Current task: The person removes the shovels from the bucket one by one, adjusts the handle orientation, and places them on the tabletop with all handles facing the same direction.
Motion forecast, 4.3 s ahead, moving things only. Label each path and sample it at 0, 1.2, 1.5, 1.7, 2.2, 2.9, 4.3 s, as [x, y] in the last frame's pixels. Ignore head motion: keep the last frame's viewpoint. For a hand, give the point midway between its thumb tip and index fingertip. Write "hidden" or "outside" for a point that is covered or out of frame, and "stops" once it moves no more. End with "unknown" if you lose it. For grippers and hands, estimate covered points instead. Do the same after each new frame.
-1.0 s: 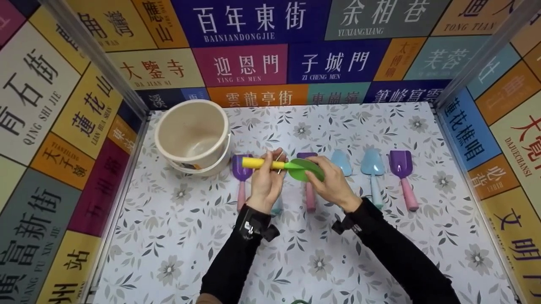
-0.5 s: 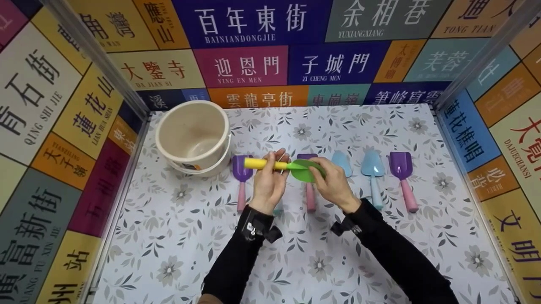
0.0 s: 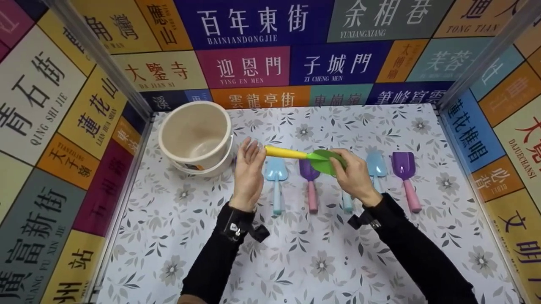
green shovel with yellow handle: [308, 156] [302, 180] [302, 180] [301, 179] [268, 171] [223, 194] [212, 206]
left hand: [266, 140] [300, 176] [300, 177] [298, 177] [266, 176] [230, 202] [219, 216]
right hand: [335, 152] [326, 169] [325, 170] [325, 170] [355, 167] [404, 188] [411, 196]

